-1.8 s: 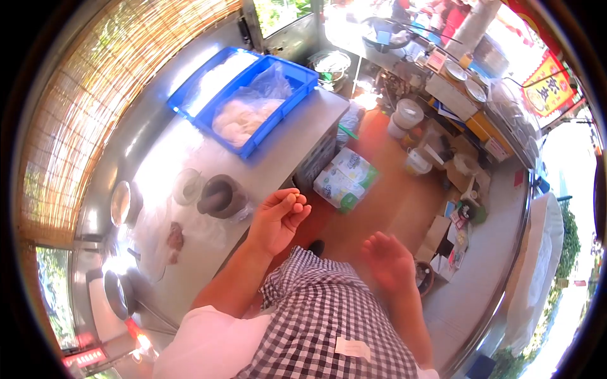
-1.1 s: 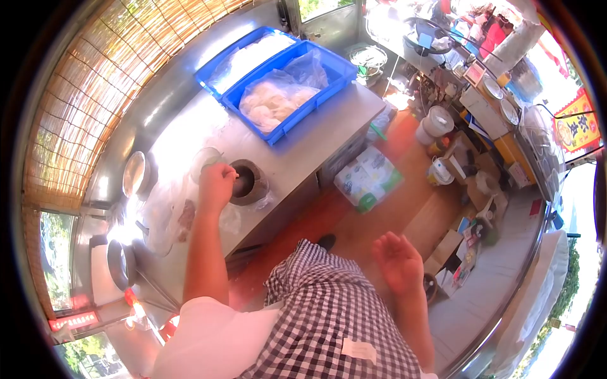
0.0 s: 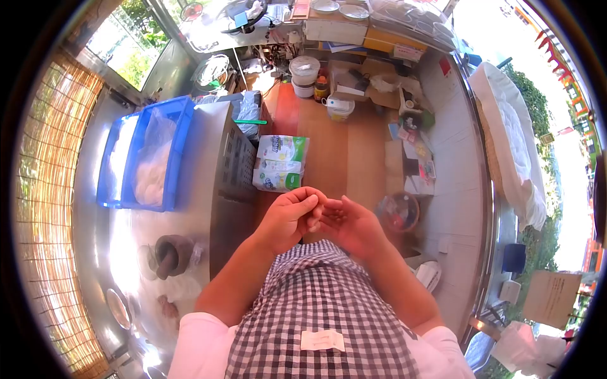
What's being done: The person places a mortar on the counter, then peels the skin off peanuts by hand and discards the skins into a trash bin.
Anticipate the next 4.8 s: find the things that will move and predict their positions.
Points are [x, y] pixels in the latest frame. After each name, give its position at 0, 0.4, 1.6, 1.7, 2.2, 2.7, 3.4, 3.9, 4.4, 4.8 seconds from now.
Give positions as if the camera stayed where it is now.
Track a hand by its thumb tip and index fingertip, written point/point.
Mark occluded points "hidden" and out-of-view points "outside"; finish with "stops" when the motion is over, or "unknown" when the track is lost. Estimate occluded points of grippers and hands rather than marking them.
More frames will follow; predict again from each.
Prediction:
handful of peanuts: [332, 217] [353, 223] [440, 268] [441, 265] [457, 245] hidden hidden [486, 238] stops
left hand: [310, 193]/[320, 199] [335, 194]/[345, 203] [432, 201]/[432, 217] [436, 199]/[433, 214] [439, 201]/[436, 200] [478, 225]/[483, 228] [487, 226]/[491, 228] [500, 227]/[500, 227] [500, 219]/[498, 221] [497, 223]/[494, 228]
right hand: [347, 198]/[326, 204] [367, 204]/[346, 208] [450, 265]/[444, 259] [451, 264]/[446, 257] [464, 250]/[461, 239] [478, 234]/[475, 220] [484, 229]/[482, 216] [488, 243]/[486, 229] [489, 248]/[487, 235] [489, 249]/[487, 238]

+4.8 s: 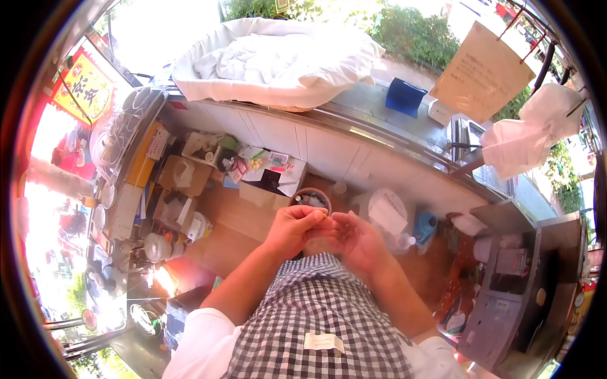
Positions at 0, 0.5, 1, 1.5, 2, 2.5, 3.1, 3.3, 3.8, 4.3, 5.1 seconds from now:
handful of peanuts: [336, 226] [337, 223] [336, 224] [334, 223] [340, 223] [334, 219] [329, 217] [327, 212] [318, 210] [320, 218] [332, 217]
left hand: [317, 211]/[324, 212] [330, 222]/[334, 222] [331, 223]/[332, 222] [329, 222]/[329, 220] [313, 201]/[314, 201] [315, 191]/[327, 196] [315, 198]/[316, 197] [322, 210]/[322, 205] [319, 213]/[320, 206] [323, 224]/[324, 213] [331, 223]/[330, 218]
right hand: [354, 214]/[337, 217] [344, 223]/[335, 222] [343, 222]/[335, 223] [340, 221]/[333, 223] [346, 216]/[338, 216] [342, 211]/[336, 213] [337, 205]/[321, 204] [335, 206]/[320, 205] [333, 206]/[321, 208] [329, 211]/[323, 220] [335, 208]/[331, 221]

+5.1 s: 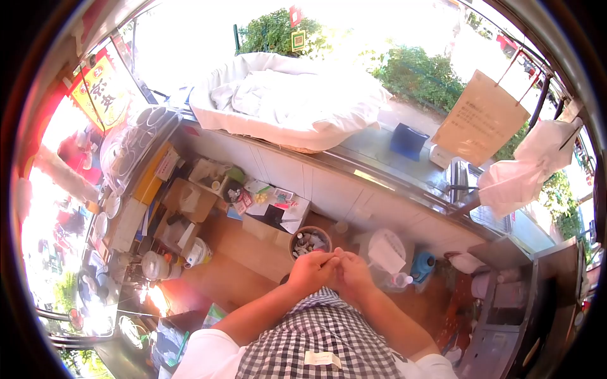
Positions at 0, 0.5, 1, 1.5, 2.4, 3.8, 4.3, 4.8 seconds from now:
handful of peanuts: [337, 256] [286, 232] [270, 228] [282, 237] [315, 250] [294, 236] [292, 241] [318, 244]
left hand: [336, 261]/[335, 257] [281, 228]/[289, 233] [266, 225]/[272, 227] [283, 226]/[294, 226] [310, 252]/[317, 248] [291, 233]/[297, 238] [291, 232]/[300, 231] [312, 241]/[313, 241]
right hand: [340, 248]/[335, 260] [315, 235]/[307, 244] [313, 230]/[308, 232] [319, 243]/[308, 236] [321, 249]/[314, 256] [318, 236]/[311, 239] [323, 239]/[312, 235] [326, 242]/[319, 242]

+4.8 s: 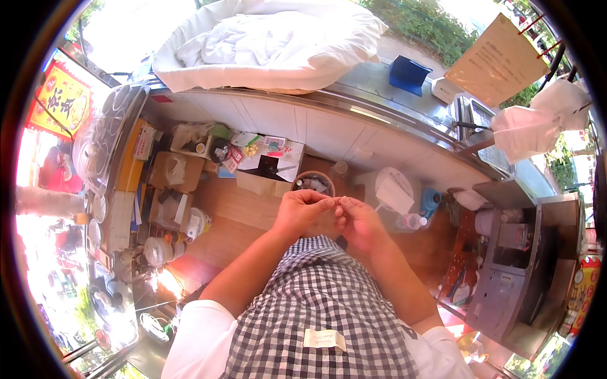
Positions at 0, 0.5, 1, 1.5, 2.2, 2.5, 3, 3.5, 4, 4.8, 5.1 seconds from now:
handful of peanuts: [337, 202] [340, 200] [330, 199] [292, 200] [333, 205] [335, 206] [334, 208] [331, 207] [334, 207] [313, 206] [308, 211]
left hand: [330, 199]/[330, 199] [337, 208]/[338, 196] [323, 196]/[325, 195] [292, 192]/[299, 190] [328, 209]/[333, 200] [330, 212]/[334, 204] [330, 212]/[332, 204] [328, 208]/[330, 201] [329, 211]/[334, 205] [313, 198]/[316, 208] [310, 197]/[317, 206]
right hand: [346, 198]/[337, 200] [345, 198]/[341, 204] [339, 197]/[333, 205] [343, 192]/[335, 192] [346, 197]/[333, 199] [345, 197]/[334, 203] [342, 200]/[337, 212] [337, 205]/[330, 209] [339, 206]/[331, 211] [334, 210]/[325, 216] [337, 206]/[328, 211]

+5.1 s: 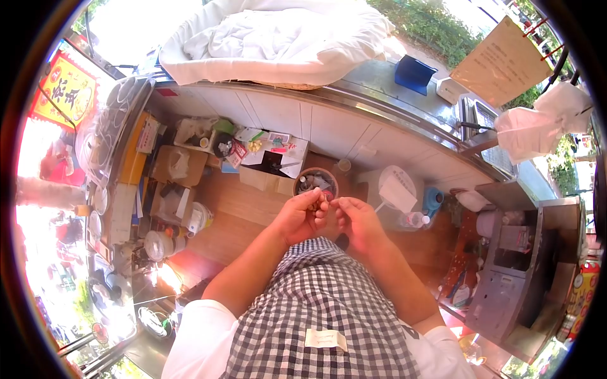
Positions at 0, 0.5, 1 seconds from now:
handful of peanuts: [314, 204] [300, 201] [302, 206]
left hand: [316, 190]/[323, 198] [302, 190]/[315, 182] [304, 198]/[316, 185]
right hand: [343, 200]/[334, 204] [343, 196]/[335, 197] [330, 197]/[329, 192]

